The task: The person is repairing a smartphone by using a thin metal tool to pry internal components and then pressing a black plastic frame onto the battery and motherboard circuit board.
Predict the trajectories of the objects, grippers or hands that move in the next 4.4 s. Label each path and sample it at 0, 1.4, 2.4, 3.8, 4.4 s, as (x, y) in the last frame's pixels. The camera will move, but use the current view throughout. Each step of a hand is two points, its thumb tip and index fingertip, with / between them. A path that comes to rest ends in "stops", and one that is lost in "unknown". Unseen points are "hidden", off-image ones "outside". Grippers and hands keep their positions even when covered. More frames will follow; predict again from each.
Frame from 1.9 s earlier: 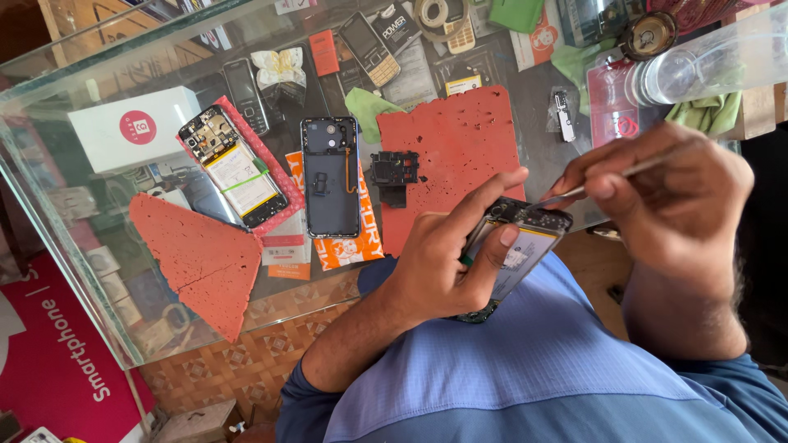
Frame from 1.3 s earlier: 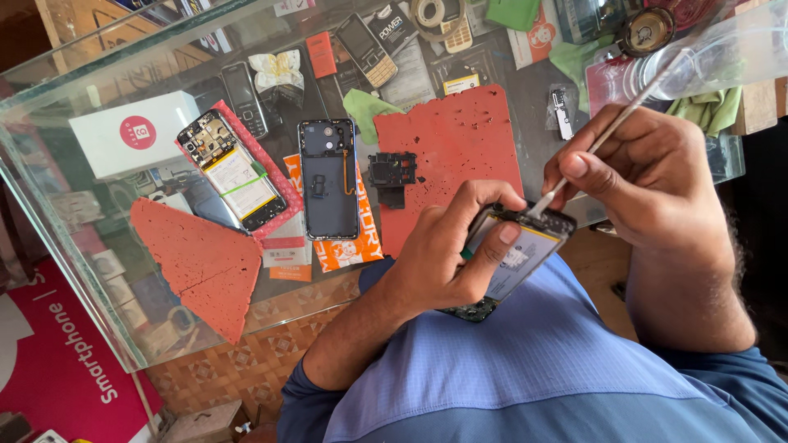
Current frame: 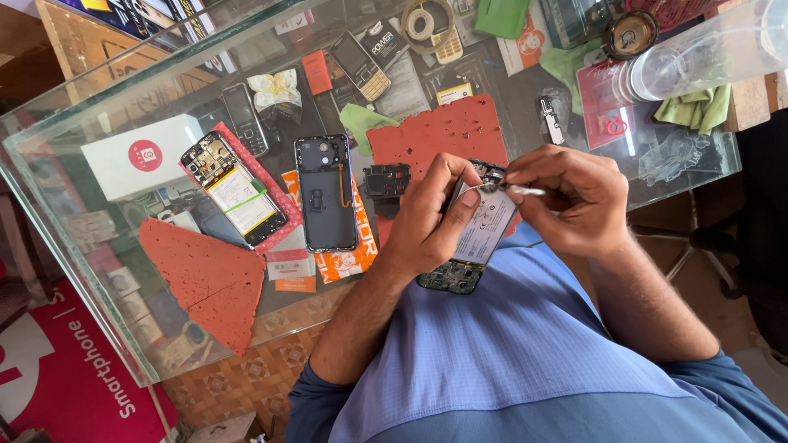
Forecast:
thin metal pry tool: (527, 191) (525, 191) (522, 165) (538, 185) (529, 151)
right hand: (518, 188)/(518, 177) (513, 198)/(514, 182) (508, 174)/(527, 186) (518, 187)/(528, 180) (512, 178)/(510, 170)

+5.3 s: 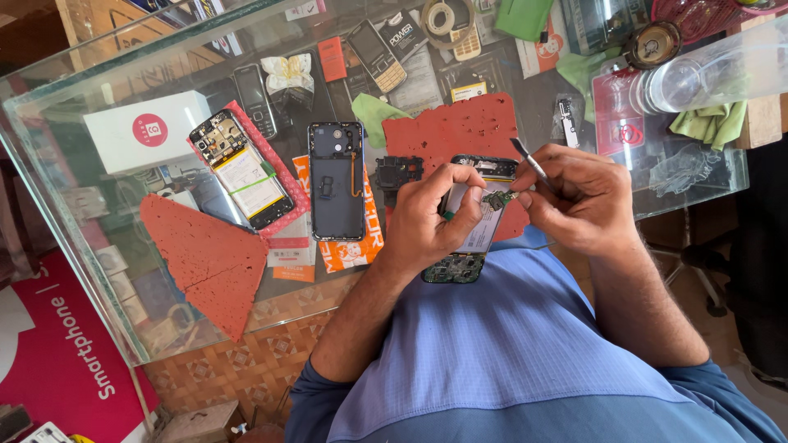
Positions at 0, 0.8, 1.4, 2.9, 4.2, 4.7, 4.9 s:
opened smartphone with white battery: (472, 219) (473, 216) (394, 203) (417, 215) (452, 196) stops
thin metal pry tool: (539, 170) (533, 184) (571, 88) (557, 116) (563, 117) (567, 118) (572, 114)
small green circuit board: (497, 198) (499, 208) (542, 107) (537, 131) stops
left hand: (479, 194)/(477, 183) (479, 189)/(474, 179) (353, 164)/(350, 133) (383, 175)/(389, 148) (421, 163)/(417, 125) (434, 168)/(415, 122) (433, 167)/(414, 122)
right hand: (526, 194)/(522, 186) (524, 195)/(521, 193) (554, 118)/(560, 110) (561, 134)/(564, 123) (567, 128)/(571, 122) (571, 127)/(575, 117) (574, 121)/(582, 111)

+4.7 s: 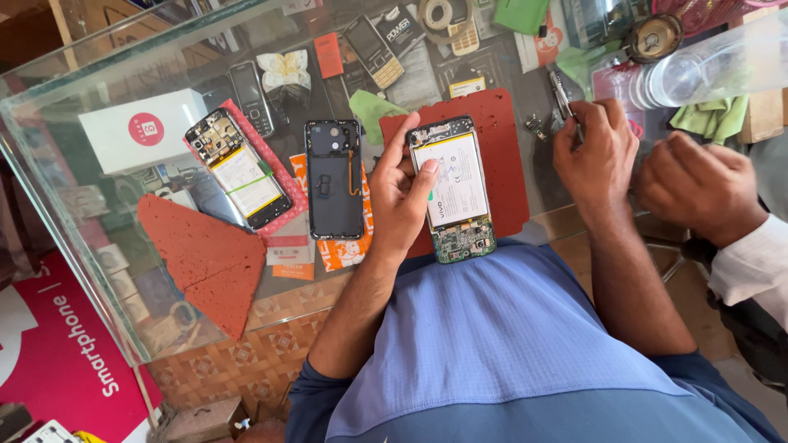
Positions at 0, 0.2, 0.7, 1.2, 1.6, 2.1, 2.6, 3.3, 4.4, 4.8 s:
opened smartphone with white battery: (452, 190) (451, 189) (433, 192) (372, 197) (416, 196) (441, 197) (418, 199) (361, 201) (434, 181) (439, 184)
thin metal pry tool: (568, 111) (573, 106) (527, 141) (500, 174) (540, 133) (528, 105) stops
black plastic motherboard frame: (410, 166) (410, 166) (410, 166) (410, 166) (410, 166) (410, 166) (396, 171) (376, 179) (489, 174) (506, 156)
left hand: (434, 162)/(414, 116) (432, 161)/(413, 116) (406, 161)/(395, 120) (323, 162)/(325, 130) (389, 168)/(377, 134) (418, 168)/(423, 150) (387, 172)/(390, 155) (322, 175)/(327, 158) (465, 189)/(437, 131) (470, 205)/(458, 135)
right hand: (571, 119)/(576, 109) (575, 113)/(583, 103) (530, 150)/(533, 143) (512, 199)/(500, 193) (536, 161)/(528, 148) (538, 138)/(532, 123) (520, 139)/(523, 130) (417, 190)/(415, 148) (526, 182)/(516, 173) (522, 166)/(532, 141)

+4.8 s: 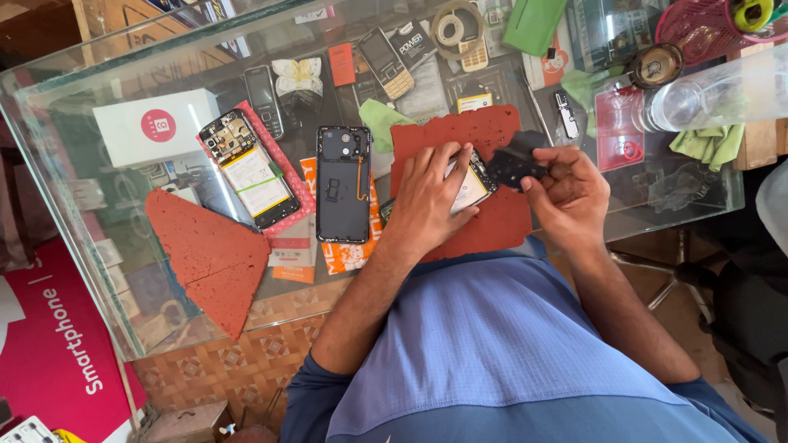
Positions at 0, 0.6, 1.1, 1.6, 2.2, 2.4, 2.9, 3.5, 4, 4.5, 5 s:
black plastic motherboard frame: (517, 164) (494, 172) (414, 224) (407, 219) (403, 211) (404, 211) (404, 210) (398, 210) (400, 212) (403, 212) (411, 210)
left hand: (474, 213)/(467, 144) (402, 195)/(395, 174) (442, 260)/(407, 197) (424, 248)/(396, 198) (420, 246)/(398, 209) (418, 246)/(399, 213) (422, 239)/(401, 212) (419, 232)/(406, 214) stops
right hand: (527, 177)/(537, 154) (507, 194)/(523, 151) (446, 231)/(445, 219) (438, 233)/(430, 204) (431, 231)/(434, 228) (433, 228)/(436, 223) (459, 205)/(464, 206) (458, 205)/(462, 205) (463, 201)/(468, 202) (467, 202)/(473, 201) (494, 181)/(502, 166)

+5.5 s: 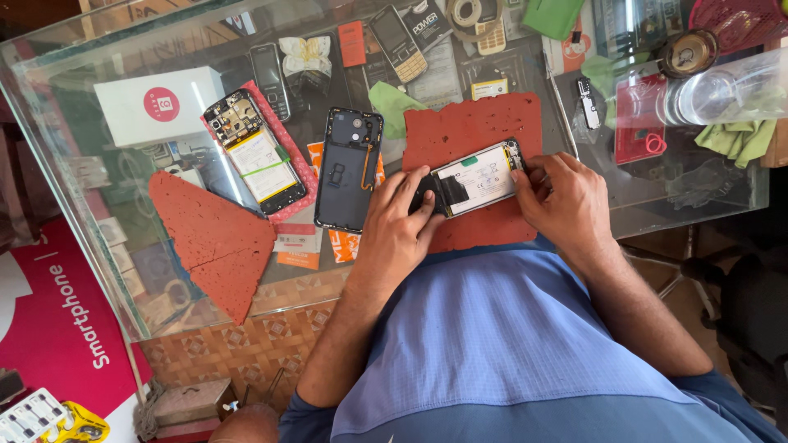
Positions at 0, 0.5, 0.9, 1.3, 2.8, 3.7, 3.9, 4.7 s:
left hand: (442, 222)/(430, 198) (450, 215)/(436, 184) (430, 220)/(418, 188) (434, 219)/(421, 189) (426, 216)/(423, 178) (367, 190)/(363, 194) (367, 188)/(361, 193) (471, 226)/(447, 169)
right hand: (517, 174)/(529, 166) (514, 175)/(527, 166) (513, 174)/(526, 167) (511, 171)/(527, 168) (511, 168)/(526, 167) (537, 158)/(531, 161) (537, 159)/(530, 162) (532, 166)/(529, 165)

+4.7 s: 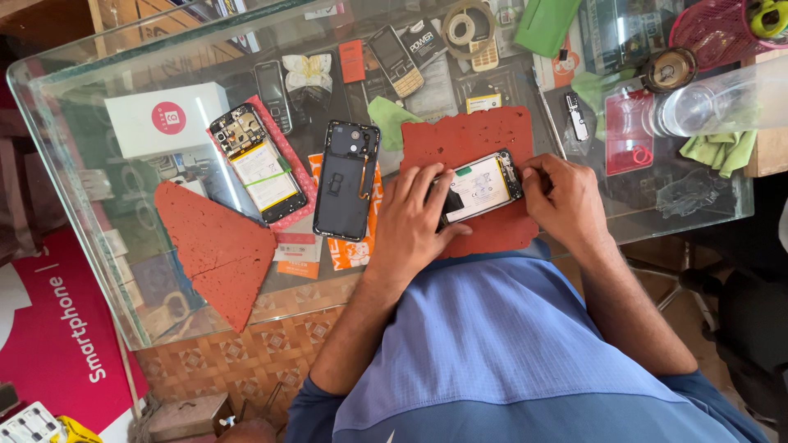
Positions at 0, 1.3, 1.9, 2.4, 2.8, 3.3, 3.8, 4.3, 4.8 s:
black plastic motherboard frame: (446, 203) (442, 197) (442, 197) (442, 200) (444, 198) (447, 197) (448, 195) (454, 200) (452, 232)
small green circuit board: hidden hidden hidden hidden hidden hidden hidden (606, 134) (584, 162)
left hand: (469, 228)/(446, 173) (466, 219)/(454, 166) (467, 218)/(454, 168) (466, 223)/(453, 178) (468, 220)/(456, 178) (471, 219)/(459, 177) (473, 217)/(458, 171) (482, 218)/(468, 155) (491, 220)/(466, 167)
right hand: (529, 171)/(526, 170) (533, 160)/(538, 156) (510, 142)/(515, 139) (515, 157)/(512, 146) (516, 157)/(522, 153) (558, 145)/(570, 145) (535, 166)/(544, 146) (560, 163)/(572, 151) (611, 145)/(611, 150)

